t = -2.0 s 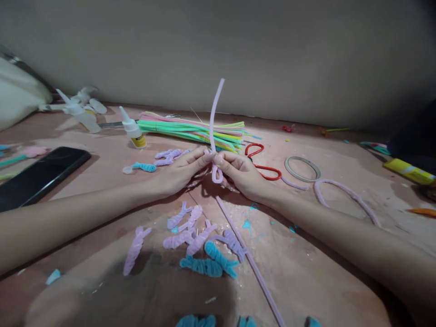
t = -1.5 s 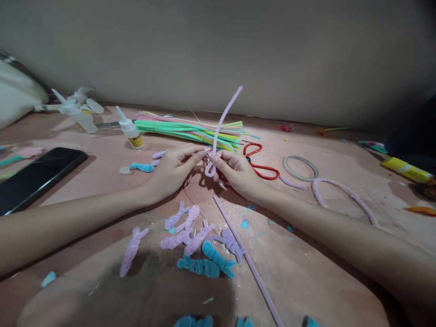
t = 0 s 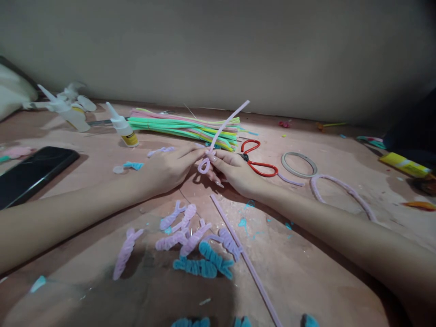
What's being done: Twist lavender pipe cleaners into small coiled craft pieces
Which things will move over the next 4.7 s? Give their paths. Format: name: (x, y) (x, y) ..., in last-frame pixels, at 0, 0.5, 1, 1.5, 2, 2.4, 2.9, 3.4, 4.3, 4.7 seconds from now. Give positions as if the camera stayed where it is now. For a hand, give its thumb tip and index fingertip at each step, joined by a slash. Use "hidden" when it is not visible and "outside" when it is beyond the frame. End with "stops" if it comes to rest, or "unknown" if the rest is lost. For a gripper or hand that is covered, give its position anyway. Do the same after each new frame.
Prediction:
lavender pipe cleaner with looped end: (211, 149) (203, 149) (199, 147) (193, 148) (194, 148) (195, 146) stops
left hand: (195, 163)/(205, 155) (200, 159)/(197, 163) (205, 151)/(202, 171) (208, 150)/(196, 172) (208, 153)/(196, 171) (203, 152)/(195, 171) (204, 151)/(194, 171) (208, 150)/(198, 169) (209, 151)/(196, 168) (210, 154)/(204, 165)
right hand: (201, 152)/(205, 167) (203, 150)/(207, 171) (202, 152)/(209, 171) (203, 157)/(210, 176) (203, 160)/(208, 175) (201, 159)/(206, 175) (198, 157)/(205, 173) (198, 159)/(207, 175) (200, 164)/(209, 178) (198, 163)/(207, 181)

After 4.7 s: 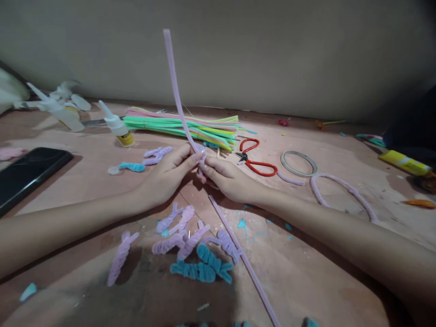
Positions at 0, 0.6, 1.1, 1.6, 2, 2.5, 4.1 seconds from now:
lavender pipe cleaner with looped end: (192, 144) (195, 145) (193, 143) (193, 145) (202, 147) (209, 149) (226, 156)
left hand: (207, 154)/(202, 165) (208, 156)/(201, 167) (203, 146)/(195, 168) (202, 152)/(193, 171) (208, 151)/(197, 169) (207, 156)/(201, 167) (210, 167)/(211, 170)
right hand: (195, 163)/(205, 181) (196, 165)/(208, 184) (194, 166)/(200, 184) (196, 166)/(202, 180) (196, 163)/(206, 175) (201, 156)/(204, 167) (208, 152)/(217, 169)

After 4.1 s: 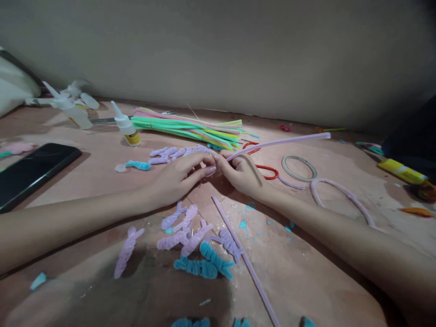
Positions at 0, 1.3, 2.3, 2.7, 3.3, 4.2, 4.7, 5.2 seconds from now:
lavender pipe cleaner with looped end: (230, 158) (215, 149) (192, 147) (202, 149) stops
left hand: (214, 168)/(215, 171) (210, 166)/(209, 171) (202, 163)/(201, 164) (205, 166)/(199, 166) (202, 170)/(203, 166) (203, 167)/(201, 164) (203, 171)/(199, 168) (198, 166)/(200, 165)
right hand: (213, 154)/(221, 171) (212, 152)/(219, 174) (207, 162)/(220, 178) (206, 162)/(216, 174) (207, 162)/(218, 173) (206, 161)/(214, 174) (208, 160)/(218, 174) (207, 158)/(217, 175)

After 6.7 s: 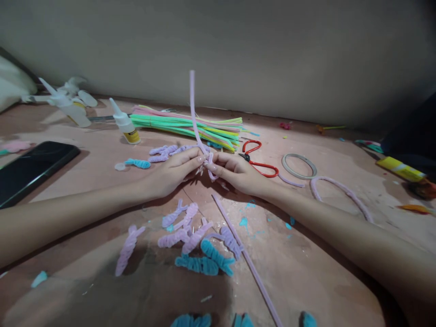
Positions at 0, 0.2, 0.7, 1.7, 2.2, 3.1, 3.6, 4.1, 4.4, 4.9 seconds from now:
lavender pipe cleaner with looped end: (202, 148) (202, 149) (202, 149) (203, 149) (205, 148) (194, 158) (198, 157) (200, 151) stops
left hand: (217, 159)/(204, 168) (213, 160)/(203, 170) (208, 160)/(202, 173) (214, 158)/(204, 173) (214, 156)/(203, 171) (199, 176)/(196, 177) (200, 175)/(195, 174) (201, 167)/(198, 171) (199, 163)/(196, 166) (203, 170)/(197, 169)
right hand: (203, 166)/(209, 173) (204, 166)/(210, 173) (205, 166)/(214, 175) (204, 173)/(211, 177) (210, 159)/(213, 174) (209, 173)/(217, 181) (210, 170)/(214, 179) (209, 162)/(215, 176) stops

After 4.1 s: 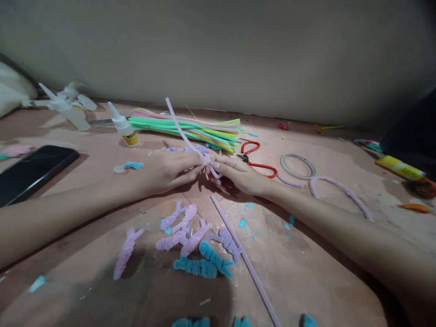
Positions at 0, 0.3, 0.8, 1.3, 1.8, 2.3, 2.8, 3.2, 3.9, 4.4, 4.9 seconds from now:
left hand: (199, 169)/(197, 173) (197, 165)/(195, 168) (202, 172)/(196, 170) (198, 171)/(194, 171) (200, 173)/(194, 172) (201, 175)/(196, 173) (198, 172)/(192, 176) (201, 173)/(192, 175) (202, 171)/(192, 180) (209, 156)/(197, 169) (215, 164)/(202, 173)

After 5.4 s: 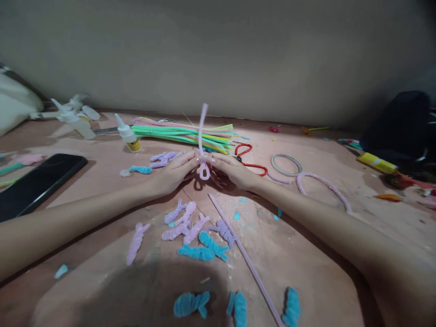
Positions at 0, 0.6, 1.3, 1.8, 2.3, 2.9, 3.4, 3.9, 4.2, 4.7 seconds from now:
lavender pipe cleaner with looped end: (202, 153) (204, 156) (206, 157) (200, 158) (199, 156) (214, 133) (220, 145) (221, 145) (217, 145) (233, 163)
left hand: (206, 159)/(202, 167) (205, 176)/(204, 169) (202, 178)/(199, 171) (200, 182)/(199, 176) (196, 176)/(191, 172) (195, 143)/(190, 174) (212, 138)/(199, 175) (213, 168)/(200, 161) (214, 156)/(199, 166) (209, 142)/(189, 170)
right hand: (203, 160)/(206, 170) (205, 159)/(207, 172) (205, 161)/(207, 175) (203, 165)/(208, 179) (189, 174)/(203, 181) unknown

